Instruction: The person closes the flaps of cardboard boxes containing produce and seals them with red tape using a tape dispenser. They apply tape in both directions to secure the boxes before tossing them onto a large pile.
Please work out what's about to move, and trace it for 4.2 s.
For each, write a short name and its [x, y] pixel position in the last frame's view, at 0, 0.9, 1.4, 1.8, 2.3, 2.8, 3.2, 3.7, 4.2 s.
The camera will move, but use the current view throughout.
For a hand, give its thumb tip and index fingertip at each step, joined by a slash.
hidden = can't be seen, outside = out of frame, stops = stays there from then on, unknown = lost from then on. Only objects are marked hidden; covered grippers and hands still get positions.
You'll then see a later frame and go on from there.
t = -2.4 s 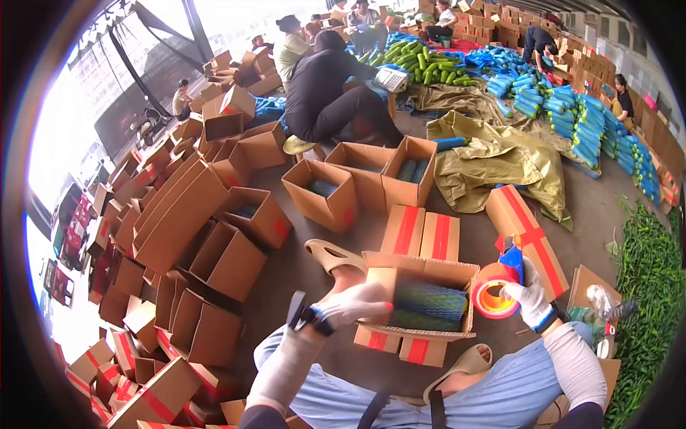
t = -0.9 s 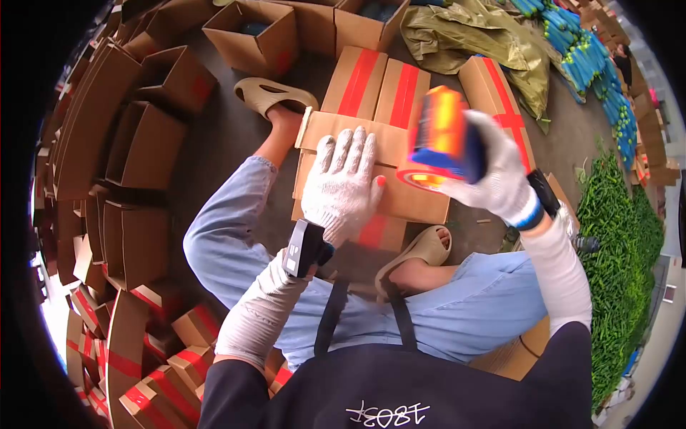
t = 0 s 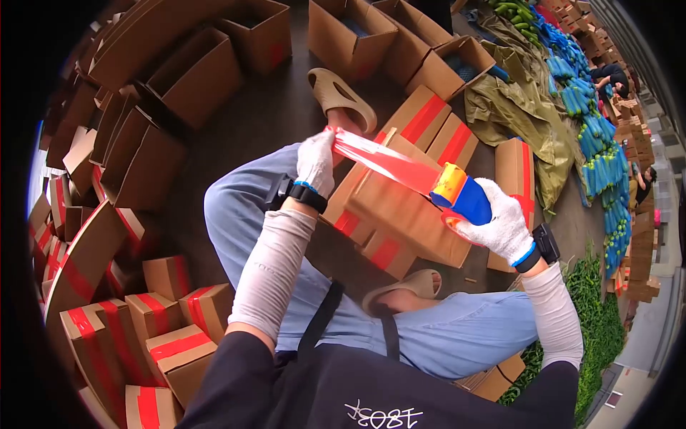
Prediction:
blue and orange tape dispenser with red tape: [459, 196] [491, 233] [444, 236] [451, 271] [491, 269] [456, 285] [441, 289] [447, 165] [448, 279]
cardboard produce box: [413, 201] [444, 214] [451, 218] [426, 210] [443, 226] [458, 232] [423, 238] [428, 173] [436, 207]
left hand: [333, 131]/[342, 135] [421, 172]/[428, 140] [469, 217]/[485, 190] [422, 155]/[413, 149] [411, 205]/[407, 186] [461, 188]/[463, 193] [431, 193]/[429, 200] [414, 141]/[433, 126] [405, 169]/[427, 161]
right hand: [454, 222]/[469, 187] [498, 259]/[499, 228] [455, 254]/[455, 248] [451, 285]/[458, 273] [473, 276]/[505, 265] [439, 300]/[477, 276] [428, 293]/[453, 278] [441, 183]/[463, 172] [436, 296]/[463, 275]

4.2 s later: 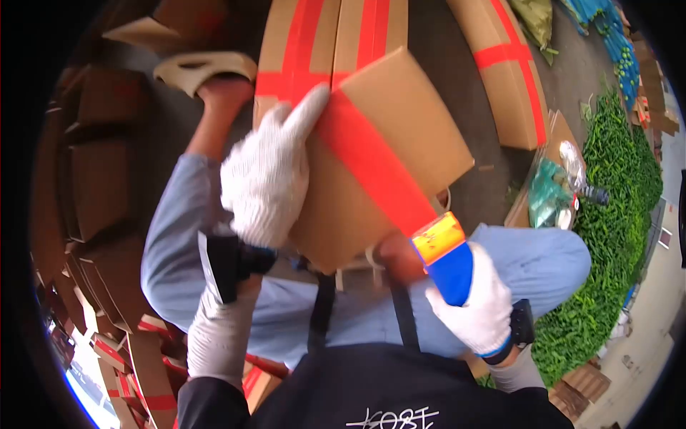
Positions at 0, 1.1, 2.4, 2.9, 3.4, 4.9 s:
blue and orange tape dispenser with red tape: [443, 257] [384, 200] hidden hidden [317, 234] [544, 145]
cardboard produce box: [370, 161] [296, 97] [158, 314] outside outside hidden
cardboard produce box: [171, 24] [171, 24] [171, 24] [171, 24] [171, 24] [317, 95]
left hand: [287, 130]/[315, 89] [207, 34]/[233, 3] [220, 215]/[224, 179] outside/[194, 422] [122, 392]/[111, 377] [408, 134]/[425, 58]
right hand: [431, 288]/[464, 242] [376, 217]/[404, 183] [253, 30]/[260, 4] unknown

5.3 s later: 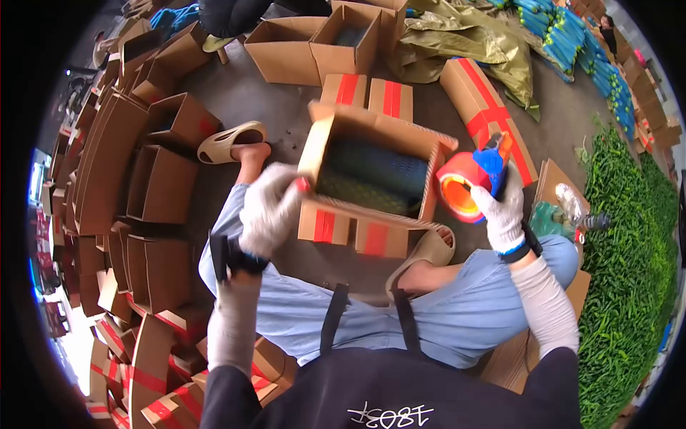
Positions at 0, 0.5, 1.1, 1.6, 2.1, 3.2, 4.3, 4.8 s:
blue and orange tape dispenser with red tape: [474, 180] [418, 129] [424, 189] [379, 172] [363, 182] [475, 167] [448, 229] [418, 253]
cardboard produce box: [373, 169] [359, 184] [363, 197] [352, 196] [352, 196] [384, 190] [373, 210] [371, 203]
left hand: [308, 187]/[310, 173] [331, 211]/[307, 183] [367, 222]/[339, 181] [318, 187]/[344, 167] [302, 186]/[316, 171] [342, 184]/[320, 154] [304, 211]/[291, 202] [385, 198]/[401, 205]
right hand: [472, 186]/[485, 156] [416, 150]/[423, 105] [431, 218]/[420, 159] [398, 194]/[375, 149] [384, 203]/[358, 161] [494, 180]/[477, 155] [429, 245]/[460, 218] [408, 276]/[435, 238]

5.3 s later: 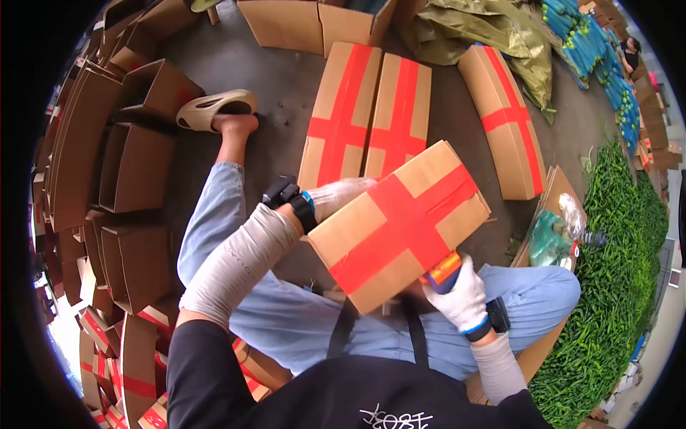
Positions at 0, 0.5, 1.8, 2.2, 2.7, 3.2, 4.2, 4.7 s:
blue and orange tape dispenser with red tape: [444, 273] [380, 188] [358, 185] [393, 210] [421, 58] [463, 72] [579, 142] [562, 132]
cardboard produce box: [399, 225] [351, 163] [335, 128] [331, 122] [301, 141] [122, 390] hidden hidden
cardboard produce box: [356, 24] [356, 24] [356, 24] [356, 24] [356, 24] [356, 24] [356, 24] [369, 1]
left hand: [369, 181]/[378, 185] [306, 135]/[318, 107] [276, 86]/[280, 79] [240, 118]/[258, 113] [266, 161]/[285, 157] outside/[137, 390] [317, 37]/[303, 12] [383, 7]/[381, 3]
right hand: [422, 281]/[451, 252] [378, 223]/[405, 189] [363, 207]/[381, 189] [380, 201]/[395, 195] [414, 77]/[422, 65] [80, 353]/[60, 311] [586, 151]/[586, 121] [562, 165]/[569, 116]

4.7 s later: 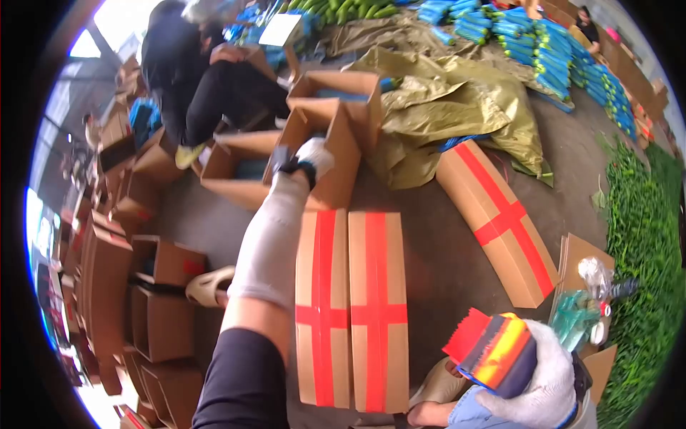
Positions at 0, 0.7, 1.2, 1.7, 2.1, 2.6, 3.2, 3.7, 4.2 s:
blue and orange tape dispenser with red tape: [493, 354] [504, 387] [439, 422] [406, 409] [487, 405] outside [380, 428] outside outside
cardboard produce box: [319, 150] [350, 378] [357, 385] [364, 391] [365, 397] [361, 410] [339, 412] [339, 412] [368, 367]
left hand: [331, 160]/[329, 153] outside outside/[276, 426] outside/[317, 426] outside/[327, 421] [363, 424]/[339, 400] outside/[330, 417] [258, 411]/[271, 404] [294, 375]/[283, 359]
right hand: [481, 397]/[512, 322] [515, 402]/[527, 356] outside/[456, 396] [405, 425]/[422, 382] [484, 424]/[492, 390] outside outside/[383, 415] outside outside

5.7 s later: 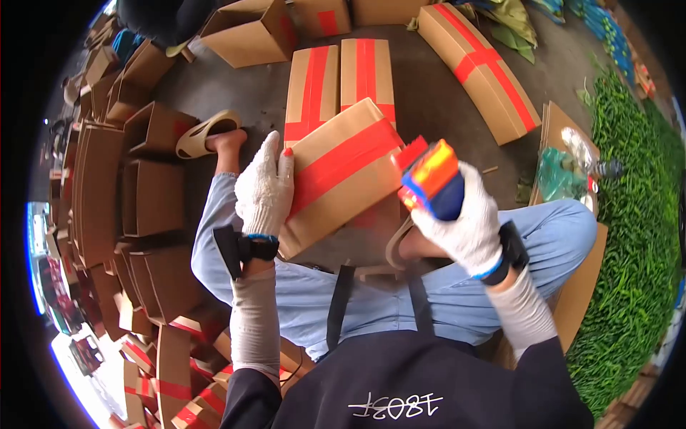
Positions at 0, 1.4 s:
blue and orange tape dispenser with red tape: [431, 180] [323, 171]
cardboard produce box: [338, 177] [300, 130]
left hand: [281, 149]/[275, 141] [253, 103]/[256, 101]
right hand: [417, 205]/[448, 164] [321, 197]/[341, 166]

